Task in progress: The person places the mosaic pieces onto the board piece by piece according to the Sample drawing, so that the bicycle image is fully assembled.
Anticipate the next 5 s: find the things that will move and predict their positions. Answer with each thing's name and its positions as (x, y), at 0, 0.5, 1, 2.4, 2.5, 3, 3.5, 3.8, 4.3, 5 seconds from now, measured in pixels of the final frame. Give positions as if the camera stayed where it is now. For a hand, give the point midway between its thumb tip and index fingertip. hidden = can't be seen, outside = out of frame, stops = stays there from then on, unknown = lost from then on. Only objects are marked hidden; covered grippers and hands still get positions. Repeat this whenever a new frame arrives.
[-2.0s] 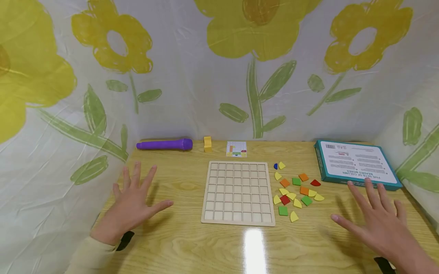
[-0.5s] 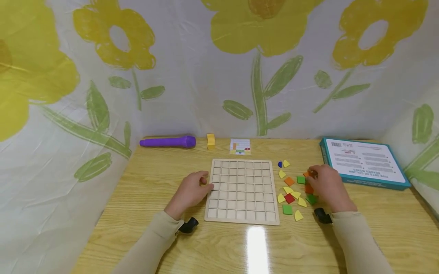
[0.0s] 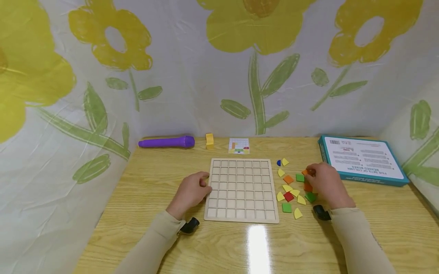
orange square mosaic tile: (305, 174) (305, 174) (304, 174) (224, 176) stops
right hand: (299, 172) (298, 173) (297, 174) (217, 176) (217, 176) (217, 176) (217, 176) (220, 175) (271, 181) (300, 186)

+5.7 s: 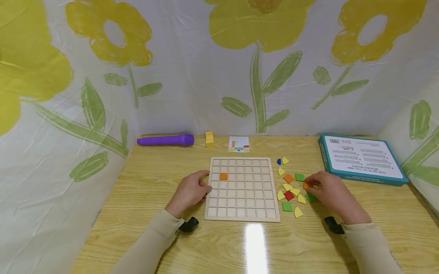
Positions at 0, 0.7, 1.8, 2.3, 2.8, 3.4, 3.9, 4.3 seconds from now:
orange square mosaic tile: (307, 186) (302, 185) (223, 184) stops
right hand: (299, 186) (295, 186) (217, 183) (217, 183) (216, 183) (216, 183) (216, 183) (235, 180)

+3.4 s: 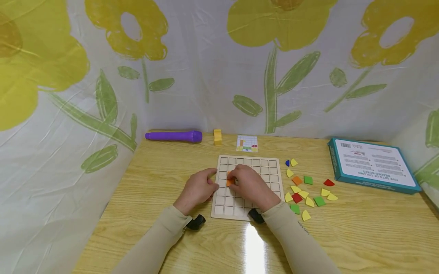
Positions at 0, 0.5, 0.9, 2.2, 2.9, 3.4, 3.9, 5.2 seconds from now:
orange square mosaic tile: (296, 180) (296, 180) (296, 180) (297, 180) (297, 179) (291, 180) (255, 182) (229, 192)
right hand: (224, 182) (224, 182) (243, 179) (288, 179) (288, 180) (283, 180) (248, 182) (223, 190)

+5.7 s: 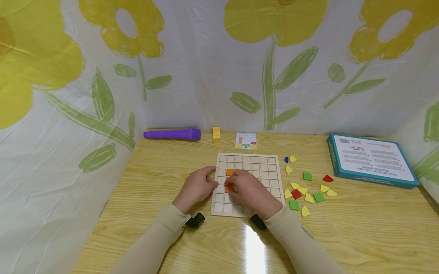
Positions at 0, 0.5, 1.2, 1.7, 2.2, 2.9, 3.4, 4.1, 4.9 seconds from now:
right hand: (222, 188) (222, 188) (222, 188) (228, 186) (266, 182) (285, 182) stops

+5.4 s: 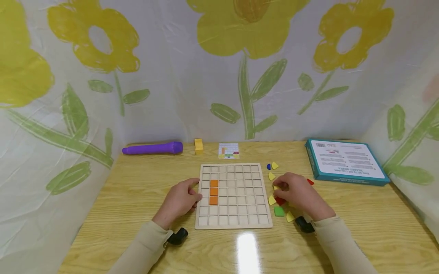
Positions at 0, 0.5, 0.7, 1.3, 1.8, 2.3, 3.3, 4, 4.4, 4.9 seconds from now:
yellow quarter-circle mosaic tile: (276, 188) (261, 182) (244, 180) (224, 182) stops
right hand: (267, 189) (252, 182) (237, 180) (216, 183) (214, 182) (213, 182) (215, 181) (273, 192) (277, 194) (277, 195)

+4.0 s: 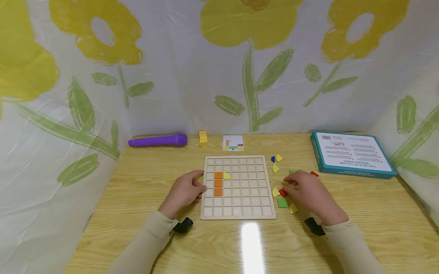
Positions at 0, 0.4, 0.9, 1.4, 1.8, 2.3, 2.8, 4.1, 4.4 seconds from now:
yellow quarter-circle mosaic tile: (289, 188) (289, 188) (288, 187) (288, 188) (282, 186) (222, 195) (207, 202) stops
right hand: (277, 185) (281, 187) (280, 188) (282, 189) (275, 187) (220, 193) (203, 201) (204, 201) (209, 199)

